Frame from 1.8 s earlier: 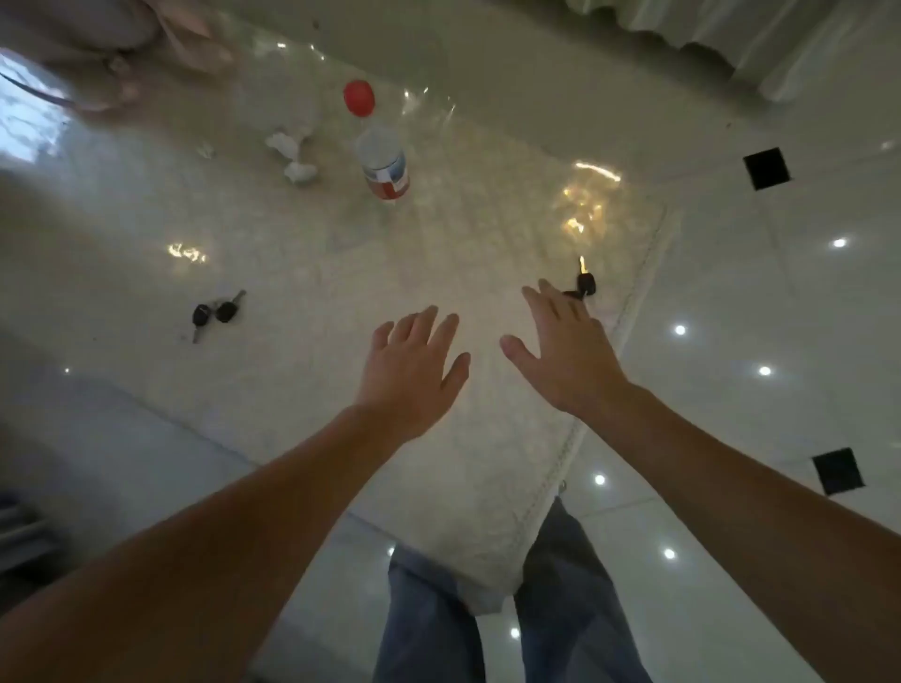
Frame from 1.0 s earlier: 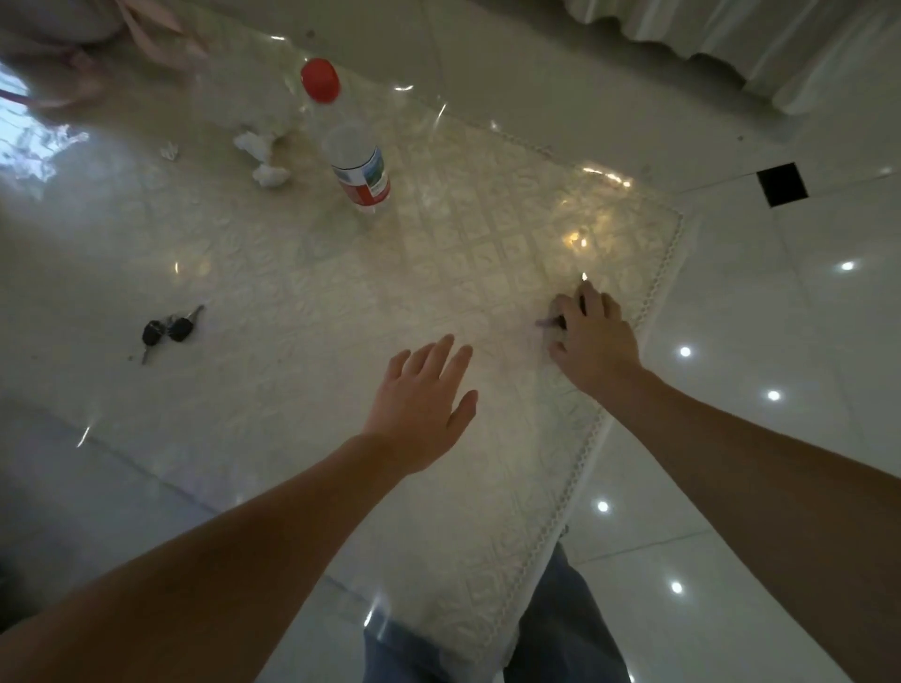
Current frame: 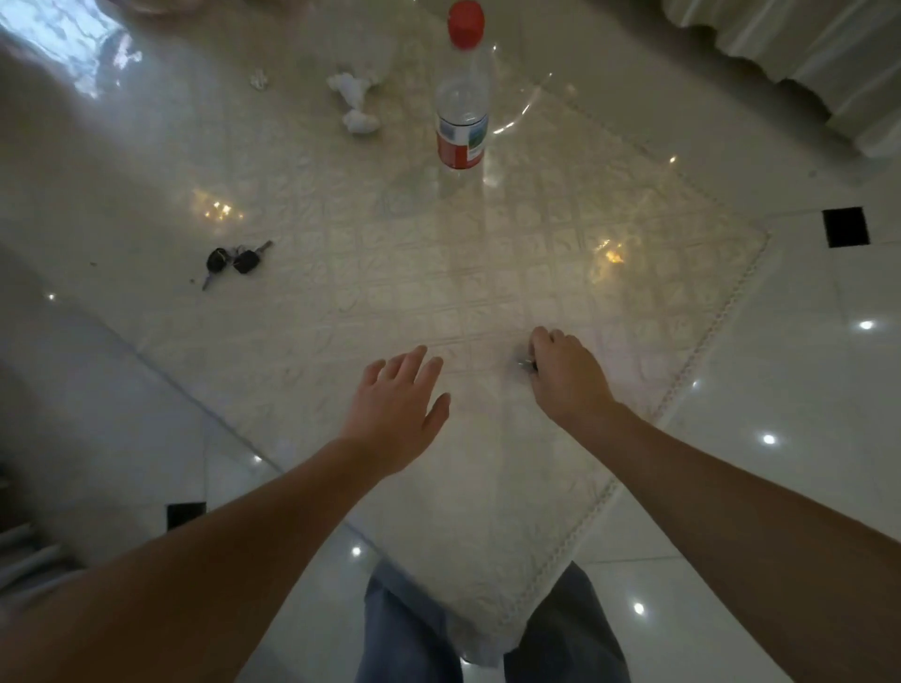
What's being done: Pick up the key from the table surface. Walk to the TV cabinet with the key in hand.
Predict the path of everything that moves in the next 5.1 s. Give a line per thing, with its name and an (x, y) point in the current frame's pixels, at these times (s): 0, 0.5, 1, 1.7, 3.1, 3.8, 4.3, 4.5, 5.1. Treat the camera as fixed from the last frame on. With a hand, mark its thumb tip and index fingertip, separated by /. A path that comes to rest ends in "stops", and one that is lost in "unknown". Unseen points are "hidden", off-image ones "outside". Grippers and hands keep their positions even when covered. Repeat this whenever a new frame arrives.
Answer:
bunch of black-headed keys: (529, 362) (403, 329) (275, 281) (319, 281) (356, 312) (359, 337) hidden hidden hidden
bunch of black-headed keys: (232, 260) (232, 260) (232, 260) (267, 264) (326, 336) (334, 360) (294, 426) hidden hidden
left hand: (446, 394)/(435, 358) (337, 372)/(327, 337) (244, 324)/(229, 290) (256, 279)/(251, 251) (299, 334)/(314, 311) (327, 357)/(314, 349) (262, 477)/(226, 399) unknown
right hand: (539, 366)/(538, 350) (411, 329)/(419, 333) (292, 284)/(295, 292) (330, 282)/(329, 292) (363, 312)/(360, 318) (359, 342)/(365, 340) (478, 410)/(379, 370) unknown

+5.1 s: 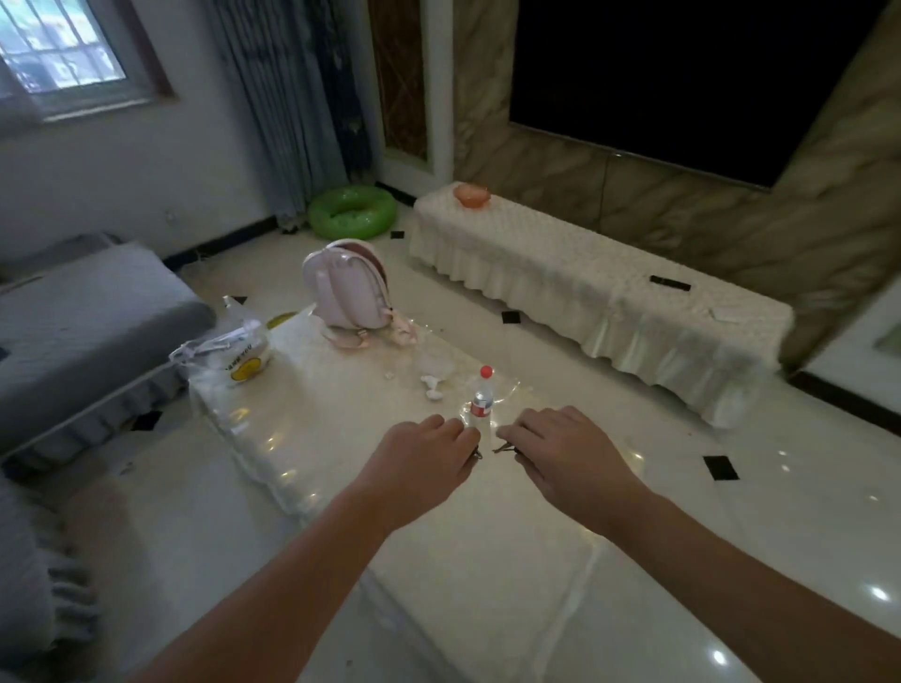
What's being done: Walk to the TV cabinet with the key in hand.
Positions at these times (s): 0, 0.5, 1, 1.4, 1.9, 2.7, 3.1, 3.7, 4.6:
bunch of black-headed keys: (507, 446) (776, 475) outside (900, 387) (878, 305) (792, 214) (716, 178) (623, 150) (508, 127)
bunch of black-headed keys: (476, 455) (726, 471) outside (870, 380) (823, 294) (748, 212) (689, 181) (610, 150) (495, 138)
left hand: (468, 454)/(455, 451) (717, 468)/(705, 463) outside (860, 379)/(850, 372) (814, 296)/(811, 289) (749, 216)/(744, 211) (689, 181)/(683, 181) (610, 152)/(606, 150) (495, 137)/(490, 139)
right hand: (524, 460)/(503, 437) (781, 491)/(771, 464) outside outside/(896, 378) (877, 311)/(871, 297) (791, 219)/(785, 210) (718, 181)/(711, 174) (624, 152)/(618, 148) (510, 129)/(504, 125)

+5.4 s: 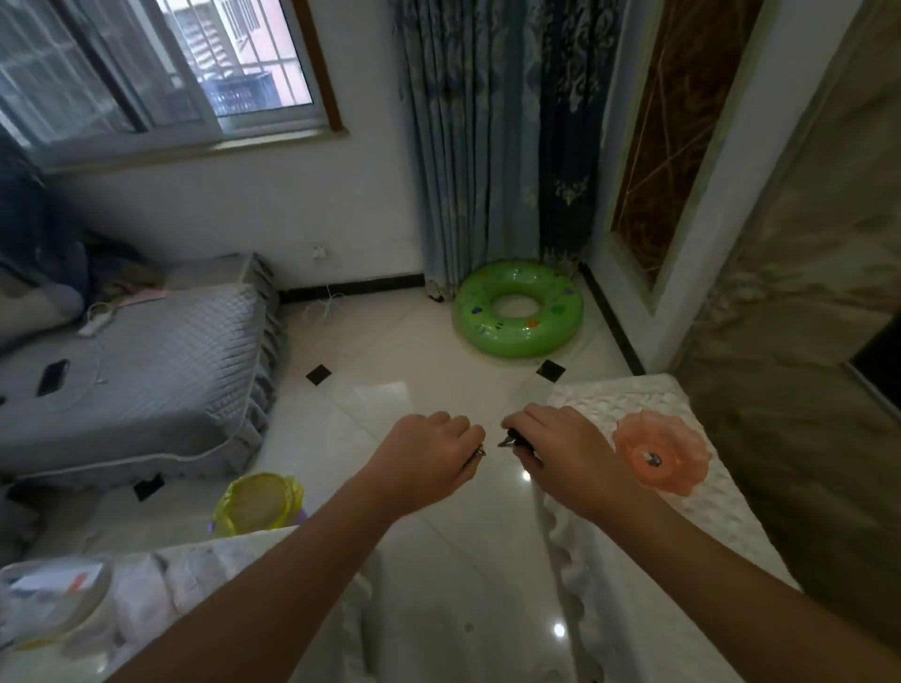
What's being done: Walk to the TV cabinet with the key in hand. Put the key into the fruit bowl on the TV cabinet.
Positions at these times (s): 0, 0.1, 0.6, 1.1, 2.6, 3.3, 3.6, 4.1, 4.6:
bunch of black-headed keys: (515, 439) (524, 405) (598, 339) (634, 340) (626, 468) (661, 451) (653, 456) (648, 464) (657, 446)
bunch of black-headed keys: (479, 452) (491, 416) (575, 326) (614, 324) (599, 450) (646, 439) (644, 446) (637, 453) (642, 442)
left hand: (475, 448)/(461, 447) (488, 413)/(473, 412) (577, 324)/(563, 324) (614, 325)/(605, 319) (600, 452)/(595, 446) (647, 441)/(647, 435) (649, 451)/(648, 444) (642, 453)/(639, 449) (637, 447)/(635, 445)
right hand: (520, 446)/(507, 428) (529, 410)/(516, 393) (602, 349)/(595, 330) (634, 341)/(634, 334) (620, 466)/(630, 460) (654, 448)/(661, 447) (653, 456)/(654, 450) (648, 462)/(648, 459) (651, 456)/(657, 455)

